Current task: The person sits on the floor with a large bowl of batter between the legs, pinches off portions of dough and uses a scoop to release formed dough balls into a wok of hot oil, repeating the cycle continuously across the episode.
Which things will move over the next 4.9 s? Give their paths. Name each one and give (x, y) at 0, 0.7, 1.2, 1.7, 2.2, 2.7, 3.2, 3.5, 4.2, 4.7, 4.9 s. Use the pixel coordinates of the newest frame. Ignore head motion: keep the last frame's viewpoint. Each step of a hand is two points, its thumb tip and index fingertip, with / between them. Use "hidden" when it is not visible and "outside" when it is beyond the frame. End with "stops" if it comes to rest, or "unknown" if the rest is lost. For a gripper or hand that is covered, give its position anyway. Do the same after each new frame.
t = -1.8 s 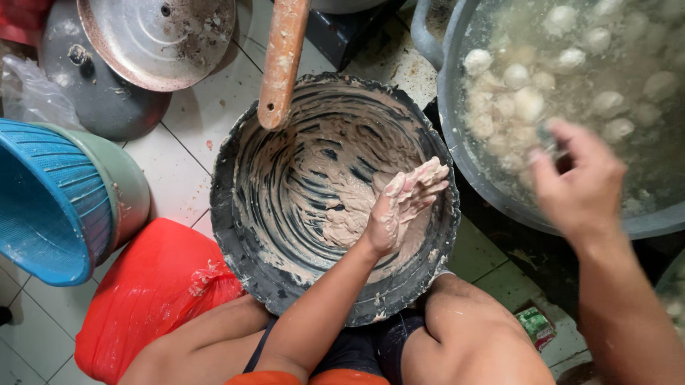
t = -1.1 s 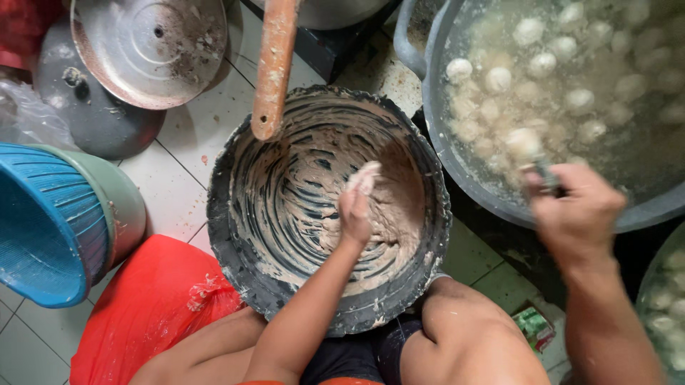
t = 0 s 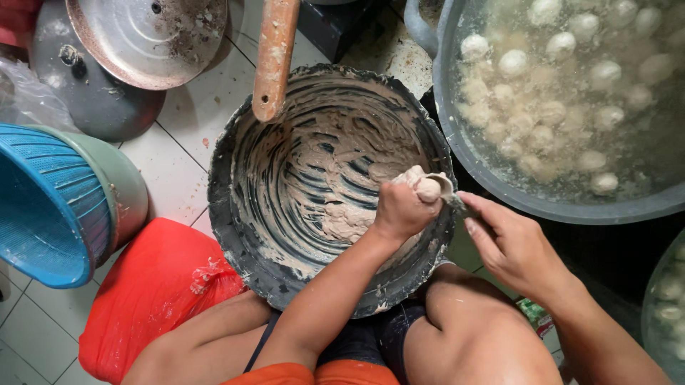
small metal scoop: (448, 195) (604, 144) (458, 198) (480, 193) (481, 192) (462, 208) (625, 153) (491, 195) (531, 196) (473, 209) (453, 218)
round dough ball: hidden hidden (415, 196) (468, 176) hidden hidden hidden hidden hidden hidden hidden
round dough ball: hidden hidden hidden hidden (416, 195) (449, 194) (619, 136) hidden hidden hidden hidden
round dough ball: hidden hidden hidden hidden hidden hidden hidden (417, 191) (522, 176) hidden hidden
round dough ball: hidden hidden hidden hidden hidden hidden hidden hidden hidden (423, 205) (438, 204)
left hand: (445, 185)/(428, 186) (415, 179)/(404, 181) (439, 192)/(424, 197) (419, 191)/(407, 192) (435, 190)/(422, 199) (423, 190)/(422, 197) (422, 160)/(402, 153) (438, 191)/(426, 197) (419, 197)/(406, 206) (439, 202)/(430, 205) (448, 209)/(439, 208)
right hand: (469, 223)/(463, 193) (605, 175)/(624, 151) (483, 224)/(478, 198) (495, 217)/(486, 193) (502, 218)/(501, 191) (480, 228)/(468, 207) (619, 178)/(621, 178) (512, 222)/(510, 203) (538, 225)/(540, 198) (502, 233)/(499, 206) (468, 241)/(460, 213)

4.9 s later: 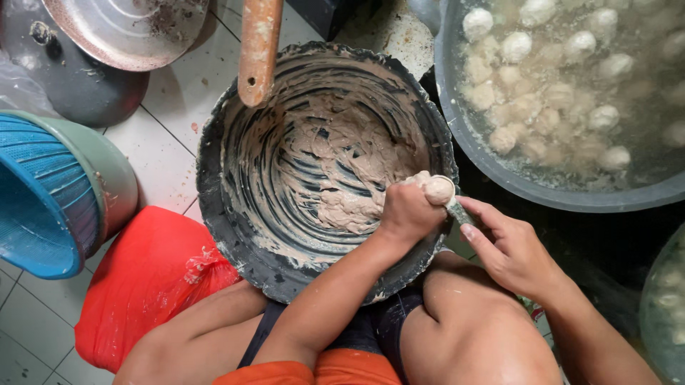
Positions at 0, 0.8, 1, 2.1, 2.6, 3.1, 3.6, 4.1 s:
small metal scoop: (452, 204) (610, 151) (484, 189) (575, 150) (458, 201) (601, 148) (458, 190) (453, 199)
left hand: (447, 195)/(437, 194) (431, 181)/(422, 187) (449, 185)/(435, 189) (439, 173)/(427, 181) (445, 190)/(437, 185) (424, 165)/(412, 167) (448, 186)/(434, 184) (419, 177)/(409, 153)
right hand: (467, 228)/(459, 199) (600, 182)/(619, 159) (508, 210)/(502, 192) (574, 182)/(586, 161) (476, 220)/(462, 199) (604, 180)/(622, 154) (479, 219)/(475, 190) (465, 220)/(454, 198)

